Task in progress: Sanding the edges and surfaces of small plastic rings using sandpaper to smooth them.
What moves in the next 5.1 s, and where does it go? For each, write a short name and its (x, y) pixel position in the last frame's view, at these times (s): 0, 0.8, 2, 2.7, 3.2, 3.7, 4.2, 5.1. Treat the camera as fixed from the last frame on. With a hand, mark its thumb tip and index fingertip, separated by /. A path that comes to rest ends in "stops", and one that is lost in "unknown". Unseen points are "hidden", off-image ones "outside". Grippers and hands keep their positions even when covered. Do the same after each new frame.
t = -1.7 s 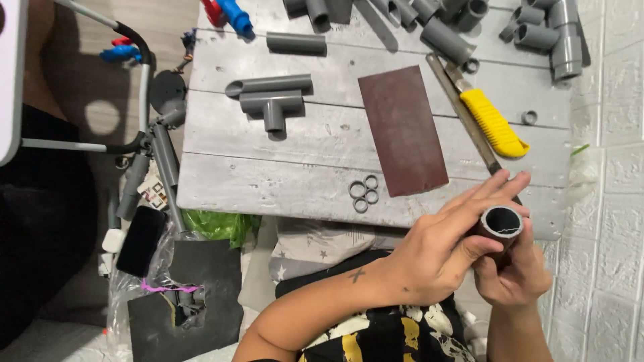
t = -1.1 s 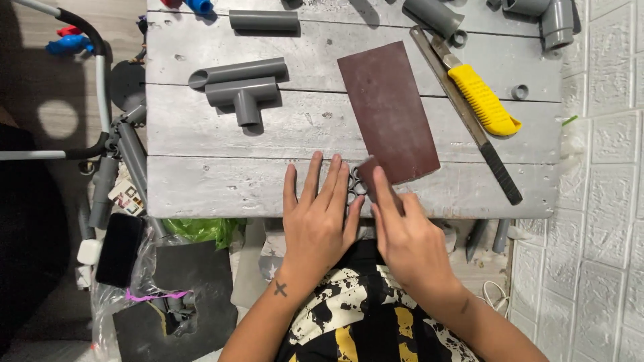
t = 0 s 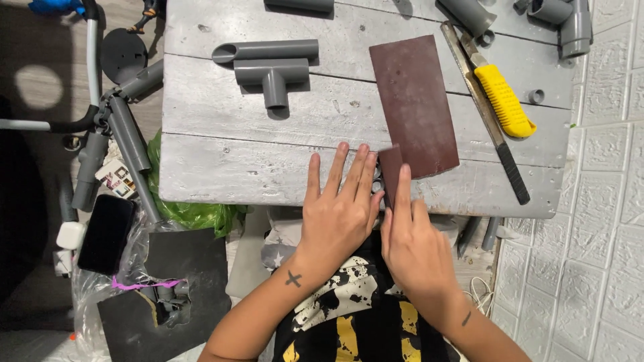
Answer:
cluster of small gray plastic rings: (377, 181) (373, 182) (378, 167) stops
small piece of brown sandpaper: (390, 169) (384, 164) (423, 192) (358, 168) (298, 166) (309, 167) (303, 154) (400, 193)
long gray PVC pipe with flared end: hidden hidden (435, 208) (424, 233) (510, 45) (535, 44) stops
short gray PVC pipe: (299, 5) (299, 5) (299, 5) (299, 5) (299, 5) (299, 5) (299, 5) (442, 215)
left hand: (379, 193)/(370, 151) (376, 191)/(367, 151) (413, 234)/(409, 165) (364, 177)/(355, 138) (325, 169)/(308, 138) (327, 181)/(302, 126) (323, 190)/(306, 115) (375, 190)/(404, 183)
right hand: (389, 211)/(409, 169) (383, 206)/(401, 162) (412, 221)/(438, 185) (385, 227)/(415, 181) (497, 83)/(513, 42) outside outside (448, 209)/(441, 195)

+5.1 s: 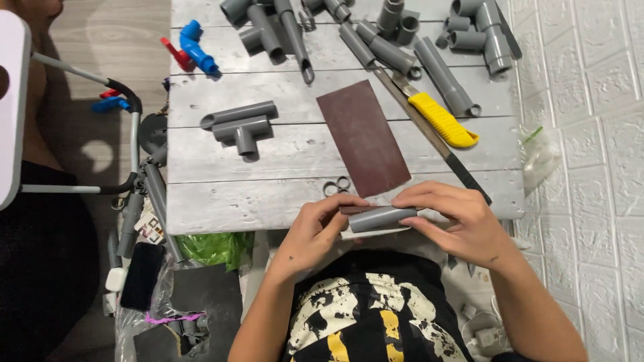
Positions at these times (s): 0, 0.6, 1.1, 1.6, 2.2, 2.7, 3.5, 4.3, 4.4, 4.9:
small piece of brown sandpaper: (362, 209) (393, 242) (390, 235) (376, 233) (372, 228) (364, 220) (370, 227) (371, 193) (363, 186) (348, 176)
short gray PVC pipe: (382, 218) (413, 228) (404, 228) (375, 234) (370, 229) (366, 223) (372, 225) (369, 191) (361, 184) hidden
left hand: (343, 210)/(368, 202) (371, 247)/(390, 221) (376, 235)/(380, 227) (364, 240)/(364, 240) (364, 236)/(372, 223) (367, 228)/(371, 192) (370, 236)/(373, 222) (346, 207)/(333, 170) (342, 202)/(335, 172) (348, 202)/(337, 173)
right hand: (406, 217)/(394, 205) (408, 232)/(412, 223) (404, 235)/(407, 218) (402, 241)/(395, 226) (403, 240)/(390, 218) (388, 227)/(383, 213) (383, 232)/(375, 207) (378, 214)/(377, 185) (369, 207)/(370, 181) (346, 204)/(344, 176)

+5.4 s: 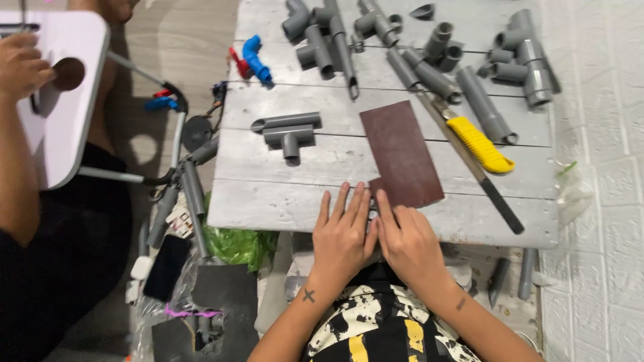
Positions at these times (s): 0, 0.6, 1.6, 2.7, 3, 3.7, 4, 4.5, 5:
small piece of brown sandpaper: (377, 190) (376, 188) (372, 177) (377, 184) (586, 231) (584, 215) (583, 212) (584, 212) (584, 191)
short gray PVC pipe: hidden hidden hidden hidden (586, 231) (584, 215) (583, 212) (584, 212) (584, 191)
left hand: (376, 217)/(368, 189) (374, 213)/(367, 186) (374, 209)/(367, 182) (378, 205)/(366, 180) (289, 217)/(271, 194) (245, 214)/(224, 173) (241, 208)/(221, 171) (240, 194)/(221, 160) (239, 176)/(221, 145)
right hand: (379, 218)/(377, 190) (377, 215)/(376, 187) (378, 203)/(374, 176) (380, 209)/(381, 183) (572, 252)/(612, 231) (568, 233)/(602, 219) (566, 231)/(601, 217) (567, 227)/(603, 218) (565, 205)/(601, 193)

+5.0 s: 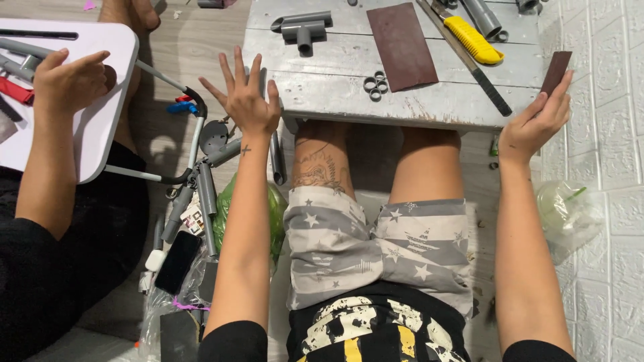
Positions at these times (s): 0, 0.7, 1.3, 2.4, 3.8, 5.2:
small piece of brown sandpaper: (555, 73) (543, 79) (564, 69) (552, 86) (387, 95) (387, 105)
low gray wooden table: (390, 15) (410, 14) (389, 29) (401, 34) (388, 58) (388, 58)
left hand: (273, 83)/(263, 55) (289, 69)/(264, 44) (278, 87)/(252, 58) (296, 97)/(264, 74) (382, 121)/(380, 101) (378, 115)/(374, 104)
right hand: (544, 94)/(568, 70) (533, 101)/(555, 77) (567, 86)/(569, 66) (557, 100)/(562, 89) (386, 112)/(394, 91) (384, 122)/(393, 102)

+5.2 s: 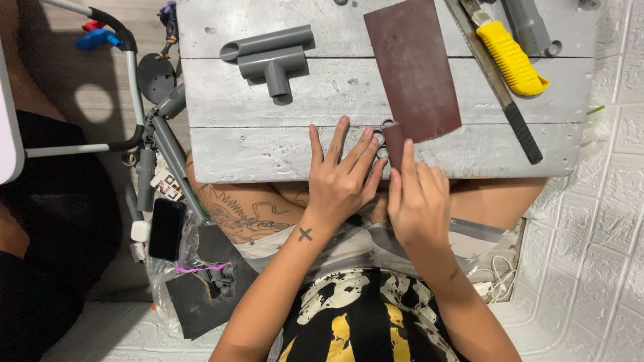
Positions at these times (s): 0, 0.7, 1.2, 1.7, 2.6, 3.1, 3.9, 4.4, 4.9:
small piece of brown sandpaper: (394, 143) (397, 143) (390, 118) (394, 135) (387, 120) (385, 119) (388, 125) (411, 135) (387, 123)
right hand: (390, 169)/(404, 140) (395, 169)/(405, 144) (389, 144)/(398, 118) (395, 159)/(404, 133) (387, 143)/(397, 117) (386, 142)/(396, 116) (390, 149)/(399, 122) (405, 156)/(419, 126) (388, 147)/(399, 122)

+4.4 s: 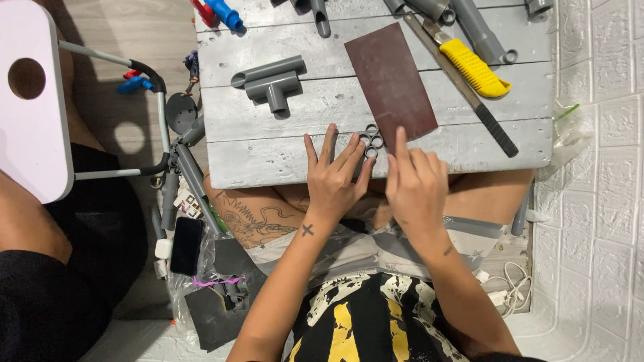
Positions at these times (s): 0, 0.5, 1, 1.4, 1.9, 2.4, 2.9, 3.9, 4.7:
cluster of small gray plastic rings: (370, 141) (367, 147) (366, 143) (367, 143) (369, 145) (323, 184) (333, 198) (339, 188) (357, 150)
small piece of brown sandpaper: (391, 136) (372, 128) (376, 142) (378, 145) (394, 127) (404, 169) (407, 175) (398, 178) (373, 147)
short gray PVC pipe: hidden hidden hidden hidden (394, 127) (404, 167) (407, 173) (398, 176) (373, 147)
left hand: (371, 155)/(363, 140) (370, 156)/(362, 141) (370, 155)/(362, 141) (370, 154)/(362, 140) (375, 156)/(361, 144) (312, 189)/(329, 171) (319, 204)/(339, 185) (321, 193)/(333, 190) (367, 166)/(349, 137)
right hand: (389, 155)/(397, 127) (374, 150)/(381, 127) (378, 162)/(383, 138) (381, 165)/(385, 140) (404, 148)/(409, 116) (407, 179)/(401, 162) (412, 184)/(404, 162) (402, 190)/(396, 164) (377, 166)/(383, 136)

